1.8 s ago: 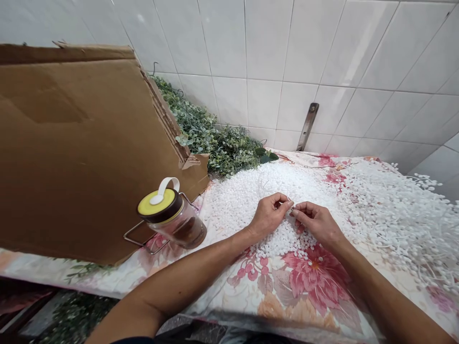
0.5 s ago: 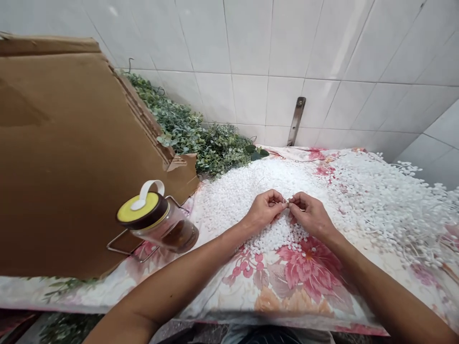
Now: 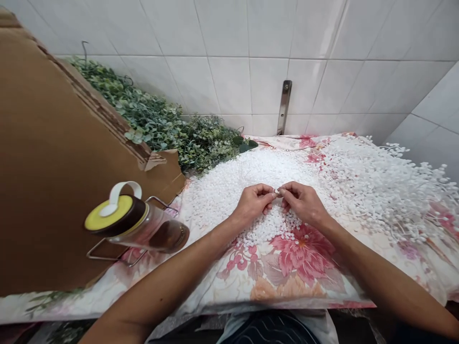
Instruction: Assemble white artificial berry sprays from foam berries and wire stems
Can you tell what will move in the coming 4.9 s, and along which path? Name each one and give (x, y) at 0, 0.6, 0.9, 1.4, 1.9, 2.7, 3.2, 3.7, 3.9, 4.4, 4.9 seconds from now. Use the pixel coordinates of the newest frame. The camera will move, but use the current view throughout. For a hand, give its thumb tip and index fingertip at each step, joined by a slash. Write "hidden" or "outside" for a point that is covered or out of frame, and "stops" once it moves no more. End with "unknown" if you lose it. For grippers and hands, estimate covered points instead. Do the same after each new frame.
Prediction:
right hand: (279, 190)/(279, 194) (276, 191)/(278, 194) (274, 194)/(278, 197) (274, 195)/(278, 196) (275, 193)/(278, 196) (278, 189)/(280, 195) (278, 189)/(281, 192) (284, 183)/(284, 188) (284, 183)/(284, 189) (282, 185)/(282, 189) (276, 191)/(280, 196)

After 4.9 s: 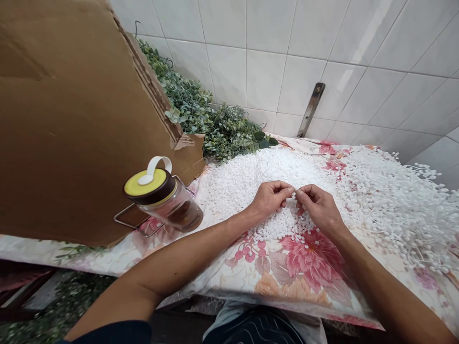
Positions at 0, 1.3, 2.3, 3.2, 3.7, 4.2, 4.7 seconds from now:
small wire stem with white foam berries: (296, 192) (299, 193) (305, 189) (305, 192) (302, 190) (303, 195) (297, 190)
left hand: (298, 189)/(293, 194) (296, 185)/(291, 191) (297, 192)/(295, 196) (301, 199)/(301, 200) (296, 191)/(295, 195) (300, 200)/(300, 202) (295, 184)/(291, 188)
right hand: (296, 191)/(298, 197) (298, 191)/(299, 198) (304, 188)/(305, 188) (307, 186)/(307, 190) (301, 190)/(303, 193) (305, 188)/(306, 190) (299, 190)/(298, 189)

